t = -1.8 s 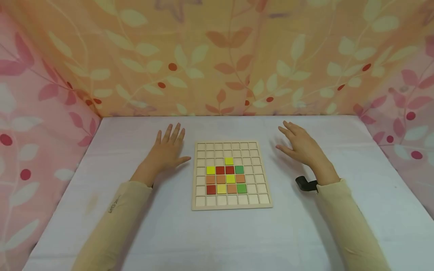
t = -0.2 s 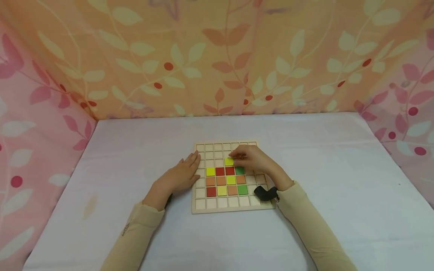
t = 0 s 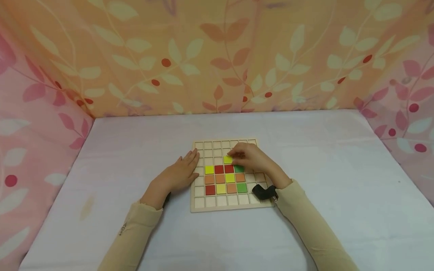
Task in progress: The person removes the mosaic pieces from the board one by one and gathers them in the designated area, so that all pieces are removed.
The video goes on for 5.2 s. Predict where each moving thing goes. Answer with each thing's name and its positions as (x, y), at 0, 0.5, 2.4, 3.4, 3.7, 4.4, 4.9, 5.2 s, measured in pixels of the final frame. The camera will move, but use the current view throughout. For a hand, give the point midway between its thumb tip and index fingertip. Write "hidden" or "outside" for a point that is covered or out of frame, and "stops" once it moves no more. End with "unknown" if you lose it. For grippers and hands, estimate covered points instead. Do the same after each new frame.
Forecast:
yellow square mosaic tile: (228, 160) (228, 159) (229, 158) (245, 153) (251, 152) (267, 151) (274, 149) (277, 148)
right hand: (229, 160) (228, 159) (232, 154) (248, 149) (253, 148) (269, 146) (276, 144) (279, 144)

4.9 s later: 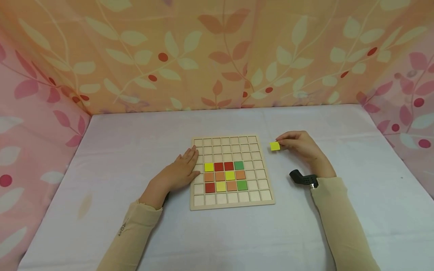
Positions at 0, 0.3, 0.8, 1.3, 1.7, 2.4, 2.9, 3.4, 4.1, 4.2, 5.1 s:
right hand: (277, 141) (280, 141) (284, 140) (286, 140) (286, 140) (286, 140) (286, 139) (286, 140) (277, 141) (274, 142) (249, 147)

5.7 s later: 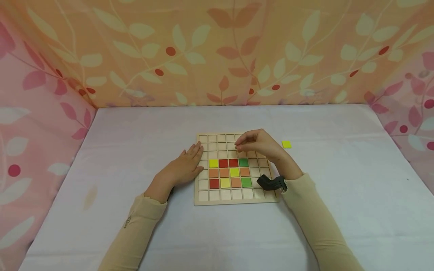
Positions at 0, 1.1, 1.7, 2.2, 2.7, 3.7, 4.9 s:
right hand: (236, 147) (216, 152) (214, 156) (214, 159) (213, 161) (212, 159) (219, 153)

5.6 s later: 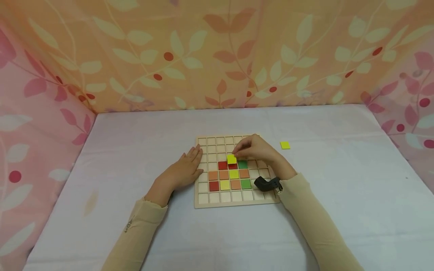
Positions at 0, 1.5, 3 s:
yellow square mosaic tile: (232, 159) (257, 155) (273, 154)
right hand: (233, 155) (259, 151) (275, 150)

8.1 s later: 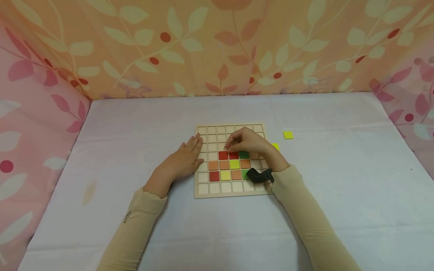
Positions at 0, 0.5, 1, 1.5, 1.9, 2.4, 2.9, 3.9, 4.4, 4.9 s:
red square mosaic tile: (223, 155) (223, 155) (223, 156) (223, 155) (224, 155) (226, 154) (227, 153) (243, 151) (251, 150) (263, 149)
right hand: (226, 150) (225, 152) (225, 153) (224, 153) (224, 153) (226, 150) (228, 149) (244, 147) (254, 146) (265, 145)

